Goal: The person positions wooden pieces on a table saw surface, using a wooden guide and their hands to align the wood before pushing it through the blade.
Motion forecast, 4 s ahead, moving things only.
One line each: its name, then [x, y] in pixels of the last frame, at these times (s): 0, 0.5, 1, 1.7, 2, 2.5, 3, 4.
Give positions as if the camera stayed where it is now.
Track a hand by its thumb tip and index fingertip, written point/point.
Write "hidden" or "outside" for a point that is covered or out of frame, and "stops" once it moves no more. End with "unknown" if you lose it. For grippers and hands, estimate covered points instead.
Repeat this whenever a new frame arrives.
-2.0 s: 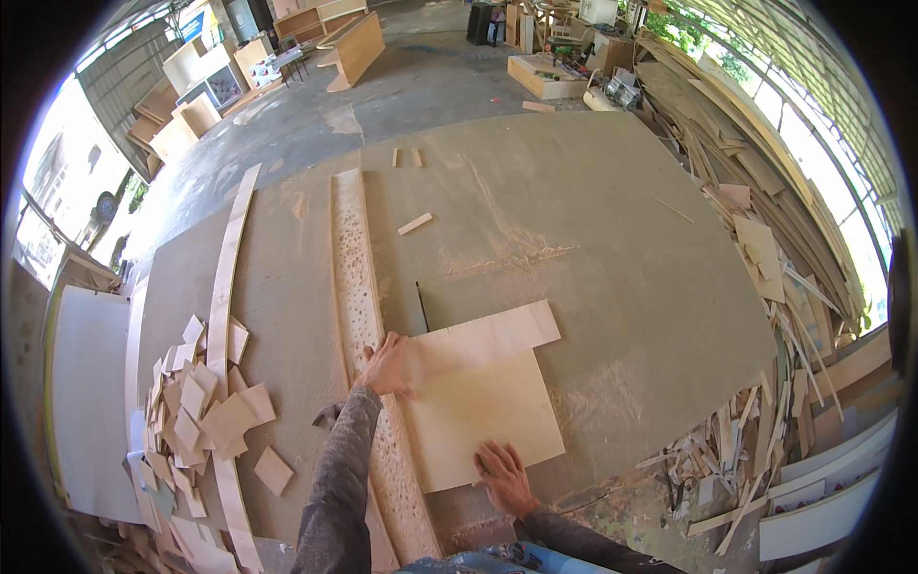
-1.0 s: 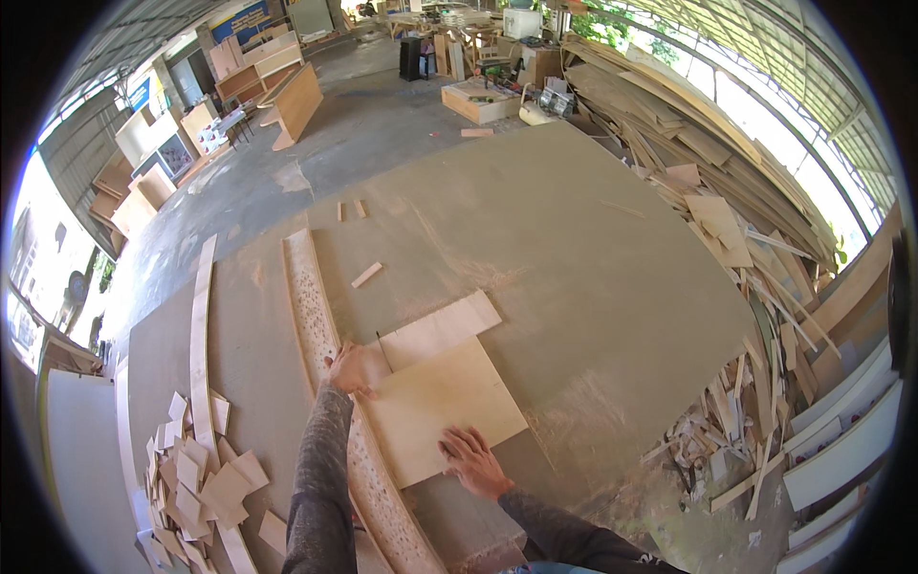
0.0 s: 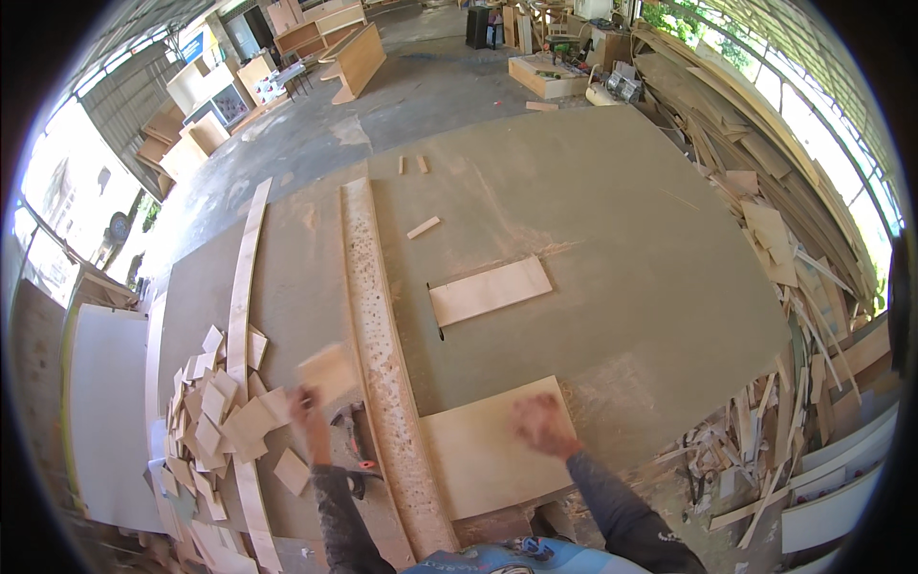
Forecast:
large rectangular plywood push board: [499, 446] [499, 446] [499, 446] [499, 446] [499, 446] [507, 448] [497, 425] [484, 377]
short plywood strip: [489, 291] [484, 293] [503, 335] [474, 376] [484, 370] [478, 372] [473, 354] [461, 310]
small plywood square: [328, 373] [245, 416] stops
left hand: [314, 395]/[310, 389] [337, 468]/[323, 463] [371, 463]/[359, 454] [445, 421]/[422, 381] [450, 423]/[434, 368] [447, 425]/[424, 374] [439, 408]/[416, 354] [419, 360]/[403, 311]
right hand: [511, 427]/[512, 414] [526, 297]/[511, 272] [558, 347]/[541, 319] [521, 372]/[500, 362] [520, 385]/[510, 370] [499, 508]/[497, 482] [491, 492]/[488, 466] [471, 446]/[470, 419]

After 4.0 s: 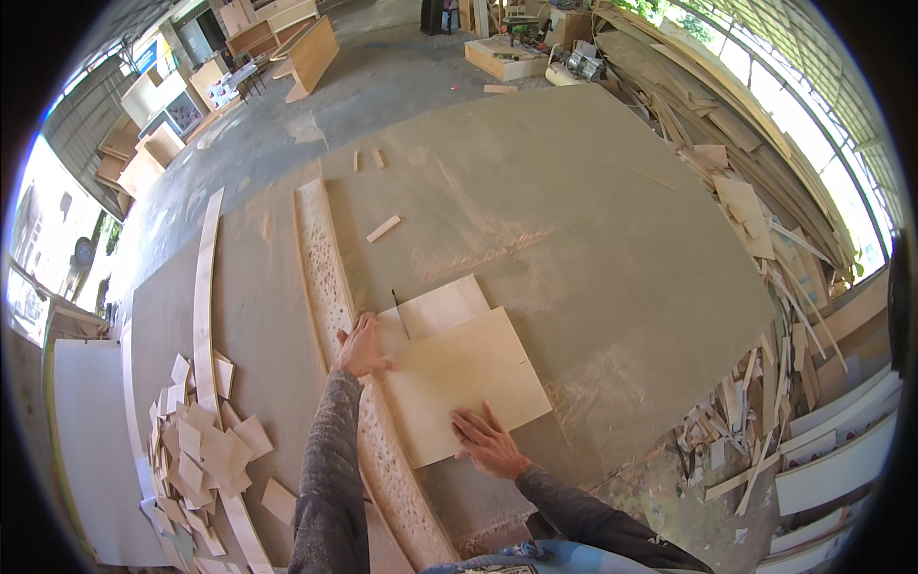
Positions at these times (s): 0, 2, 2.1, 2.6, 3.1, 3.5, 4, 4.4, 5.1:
large rectangular plywood push board: [465, 386] [487, 447] [487, 447] [487, 447] [487, 447] [487, 446] [490, 444] [484, 427] [467, 393]
short plywood strip: [433, 313] [443, 299] [448, 300] [458, 361] [424, 389] [428, 384] [432, 383] [425, 366] [414, 327]
left hand: [394, 370]/[372, 319] [331, 506]/[318, 504] [329, 508]/[315, 505] [351, 481]/[339, 474] [405, 425]/[385, 407] [425, 412]/[405, 378] [421, 423]/[398, 375] [413, 411]/[395, 370] [397, 374]/[378, 351]
right hand: [458, 456]/[454, 429] [484, 307]/[469, 275] [493, 313]/[477, 275] [501, 371]/[481, 330] [465, 382]/[449, 364] [486, 431]/[481, 409] [496, 502]/[485, 479] [488, 493]/[479, 469] [468, 461]/[459, 435]

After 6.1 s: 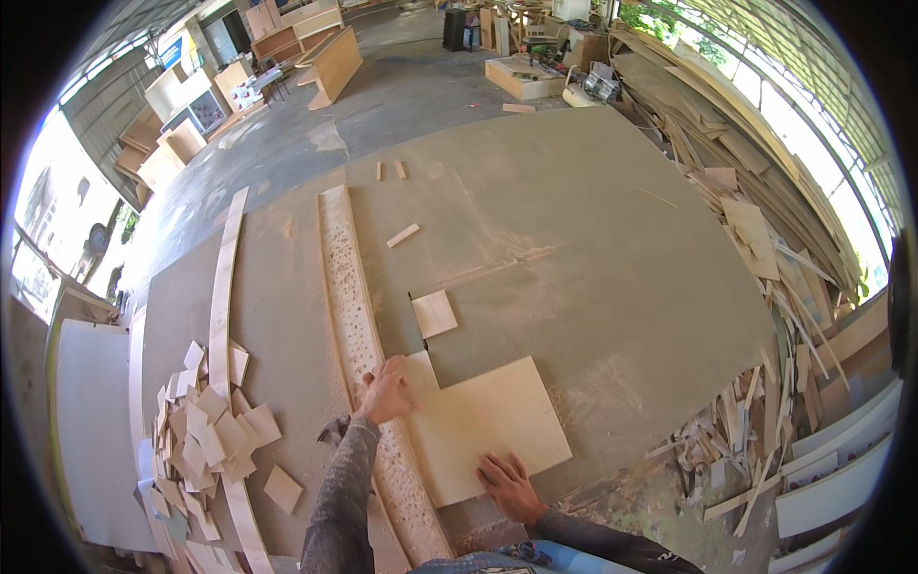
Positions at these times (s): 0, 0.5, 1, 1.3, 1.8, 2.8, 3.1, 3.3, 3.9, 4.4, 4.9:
short plywood strip: [435, 313] [435, 313] [433, 314] [470, 325] hidden hidden hidden hidden hidden hidden hidden
long plywood strip: [219, 333] [219, 333] [219, 333] [219, 333] [219, 333] [202, 448] [223, 442] [223, 435] [514, 358] [599, 389] [599, 357]
small plywood square: [416, 375] [386, 396] [215, 453] stops
left hand: [415, 405]/[404, 380] [365, 410]/[359, 402] [271, 495]/[256, 498] [315, 496]/[292, 499] [305, 487]/[273, 498] [262, 551]/[282, 536] [305, 556]/[304, 534] outside/[313, 545] outside/[393, 544] [414, 505]/[370, 483] [425, 452]/[402, 436]
right hand: [487, 494]/[479, 472] [473, 345]/[474, 323] [459, 335]/[451, 302] [496, 342]/[495, 312] [675, 348]/[693, 337] [615, 438]/[625, 425] [523, 452]/[523, 438] [449, 479]/[442, 464] [566, 341]/[552, 322] [669, 347]/[661, 342] [653, 335]/[644, 331]

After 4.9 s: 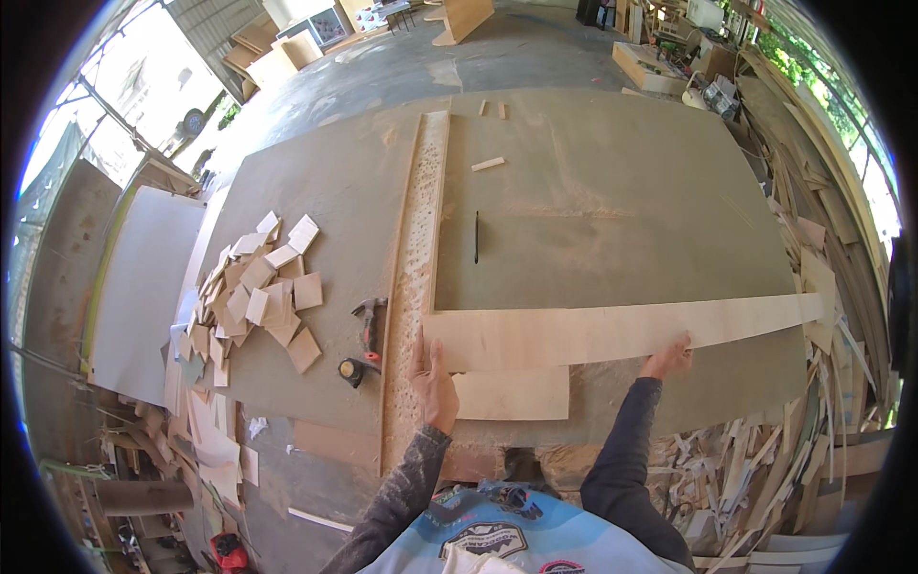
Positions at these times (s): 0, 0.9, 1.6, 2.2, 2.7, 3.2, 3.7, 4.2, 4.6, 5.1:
large rectangular plywood push board: [505, 376] [505, 376] [503, 369] [496, 370] [502, 370] [500, 370] [502, 372] [503, 358] [502, 342] [499, 321]
long plywood strip: [628, 330] [627, 291] [624, 292] [618, 285] [632, 288] [635, 284] [629, 282] [627, 270] [626, 254] [625, 242]
left hand: [437, 346]/[424, 327] [472, 335]/[458, 305] [472, 336]/[453, 311] [454, 336]/[451, 313] [443, 333]/[452, 291] [436, 335]/[450, 276] [439, 337]/[451, 278] [439, 323]/[450, 264] [438, 310]/[450, 252] [439, 291]/[450, 235]
right hand: [686, 332]/[679, 326] [655, 295]/[652, 301] [647, 300]/[643, 315] [539, 389]/[567, 364] [513, 429]/[544, 387] [495, 435]/[523, 397] [478, 433]/[498, 396] [480, 419]/[489, 388] [480, 403]/[486, 375] [478, 381]/[484, 352]

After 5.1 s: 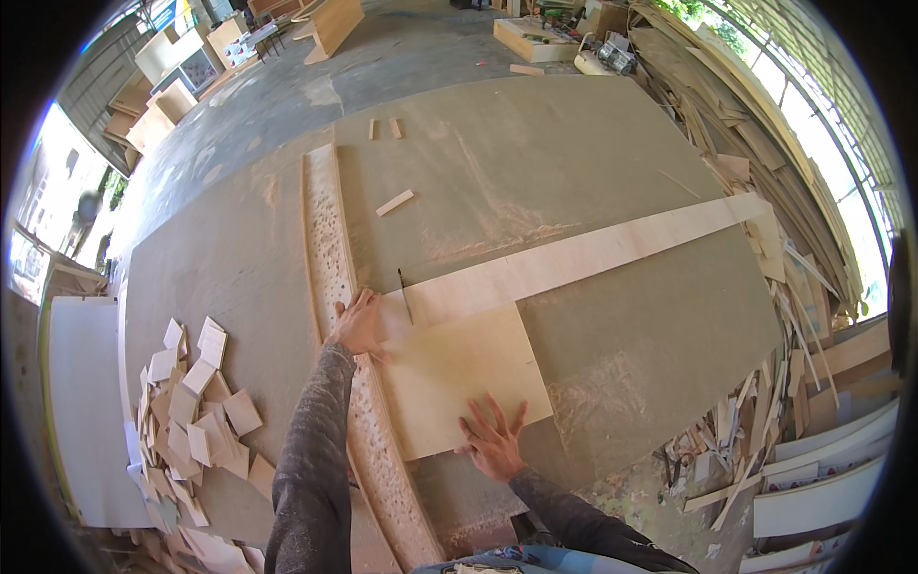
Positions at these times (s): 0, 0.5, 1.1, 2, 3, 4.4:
large rectangular plywood push board: [462, 382] [459, 371] [487, 444] [488, 452] stops
long plywood strip: [581, 257] [586, 247] [592, 244] [592, 244] [582, 316] [581, 329]
small plywood square: hidden [389, 306] [412, 383] [200, 433] stops
left hand: [384, 366]/[376, 295] [382, 355]/[375, 286] [405, 406]/[396, 361] [383, 471]/[367, 460] [458, 439]/[428, 401] [450, 432]/[418, 399]
right hand: [461, 450]/[458, 421] [456, 442]/[456, 414] [489, 505]/[487, 483] [527, 336]/[524, 305] [556, 353]/[535, 313] [585, 350]/[560, 311]

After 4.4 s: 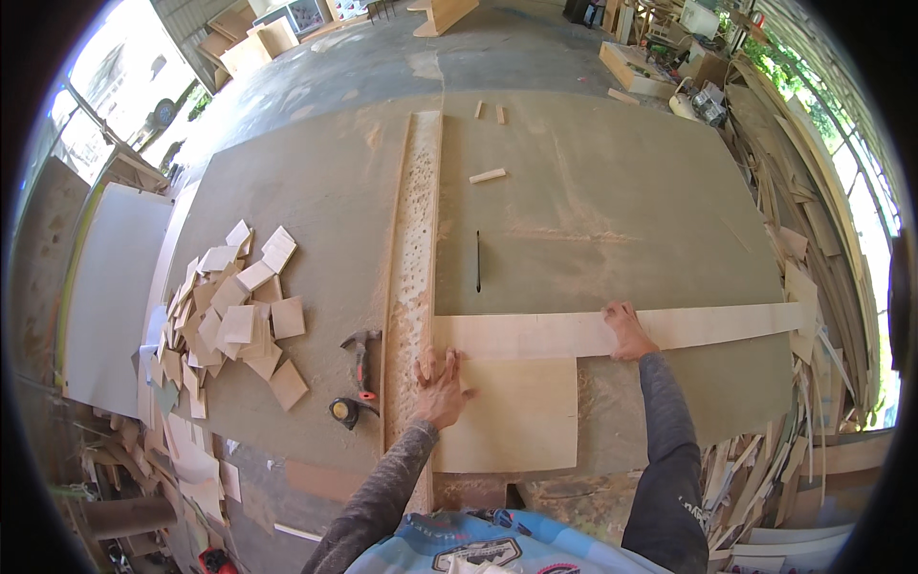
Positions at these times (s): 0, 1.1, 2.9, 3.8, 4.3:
large rectangular plywood push board: [506, 416] [510, 414] [507, 349] [511, 376] [509, 403]
long plywood strip: [620, 331] [637, 330] [638, 271] [647, 264] [647, 264]
small plywood square: hidden hidden hidden [464, 299] [429, 313]
left hand: [476, 392]/[458, 353] [447, 381]/[451, 317] [448, 320]/[446, 267] [447, 342]/[449, 290] [405, 314]/[402, 312]
right hand: [617, 355]/[605, 314] [496, 473]/[510, 437] [482, 415]/[491, 381] [485, 440]/[493, 410] [487, 464]/[495, 437]

